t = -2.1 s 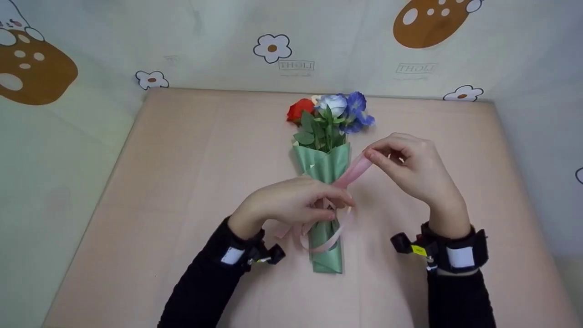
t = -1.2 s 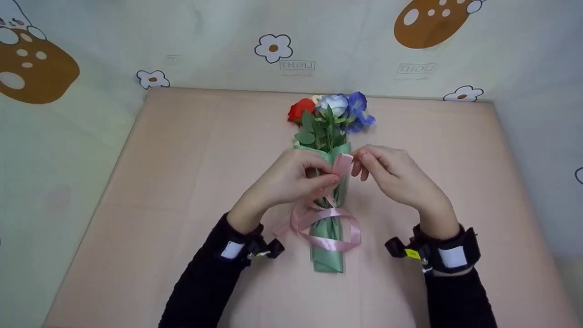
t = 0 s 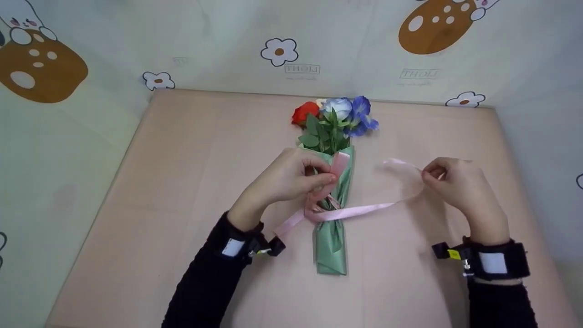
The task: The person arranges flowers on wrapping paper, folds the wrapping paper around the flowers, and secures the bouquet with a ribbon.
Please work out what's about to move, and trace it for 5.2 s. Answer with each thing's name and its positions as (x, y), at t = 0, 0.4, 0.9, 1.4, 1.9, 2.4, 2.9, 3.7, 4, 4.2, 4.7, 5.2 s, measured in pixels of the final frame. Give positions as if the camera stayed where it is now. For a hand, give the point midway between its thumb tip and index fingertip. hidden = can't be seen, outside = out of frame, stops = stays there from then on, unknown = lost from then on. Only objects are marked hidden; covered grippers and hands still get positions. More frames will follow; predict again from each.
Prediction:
left hand: (331, 184) (331, 182) (341, 186) (349, 192) (348, 190) (347, 188) (347, 191) (345, 190) stops
right hand: (418, 179) (395, 188) (347, 222) (344, 220) (332, 214) (334, 203) (340, 206) (346, 219) (347, 229) (353, 225) (380, 221) (336, 234)

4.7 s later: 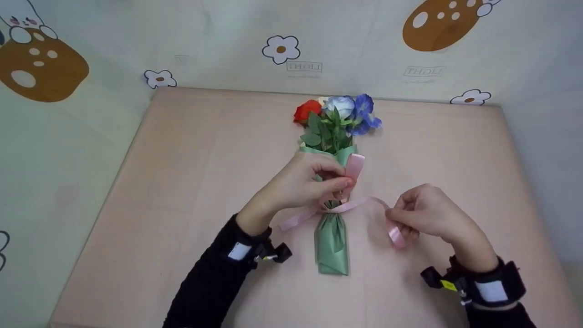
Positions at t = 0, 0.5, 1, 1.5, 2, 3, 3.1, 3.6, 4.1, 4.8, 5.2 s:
left hand: (346, 189) (344, 188) (346, 187) (345, 186) (344, 186) (345, 188) (345, 188) (346, 189) (345, 188) (346, 202) (343, 184)
right hand: (382, 221) (337, 234) (343, 215) (345, 196) (345, 213) (344, 208) (347, 207) (344, 202) (347, 211) (358, 184) (367, 187)

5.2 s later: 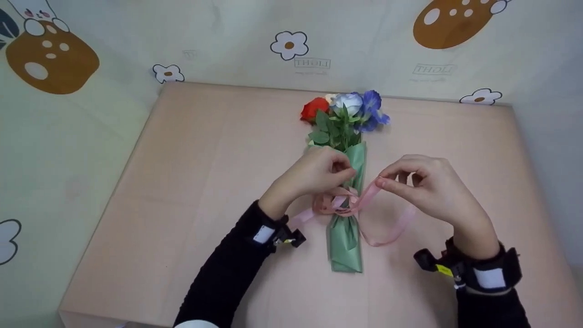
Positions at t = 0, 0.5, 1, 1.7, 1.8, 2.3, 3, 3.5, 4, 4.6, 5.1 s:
left hand: (350, 181) (349, 195) (334, 187) (303, 201) (299, 202) (272, 200) (268, 189) (275, 186) (284, 196) (314, 213) (259, 227)
right hand: (374, 185) (377, 185) (394, 179) (423, 180) (425, 182) (441, 199) (427, 203) (374, 207) (410, 197) (414, 189) (401, 196)

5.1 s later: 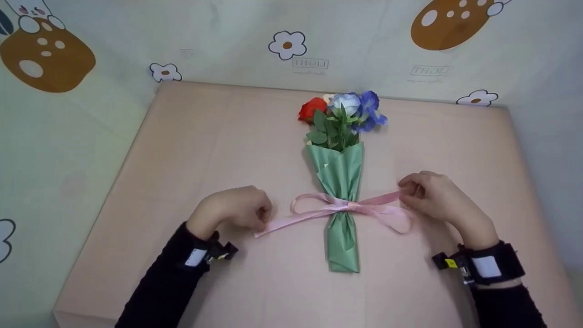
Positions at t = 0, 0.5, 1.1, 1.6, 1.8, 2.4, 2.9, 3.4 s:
pink satin ribbon: (346, 208) (347, 207) (345, 207) (344, 209) (344, 209) (334, 208) stops
left hand: (256, 228) (276, 202) (286, 203) (265, 201) (262, 198) (253, 196) (257, 190) (253, 181)
right hand: (398, 196) (394, 222) (399, 230) (416, 241) (420, 238) (412, 237) (404, 206) (414, 187)

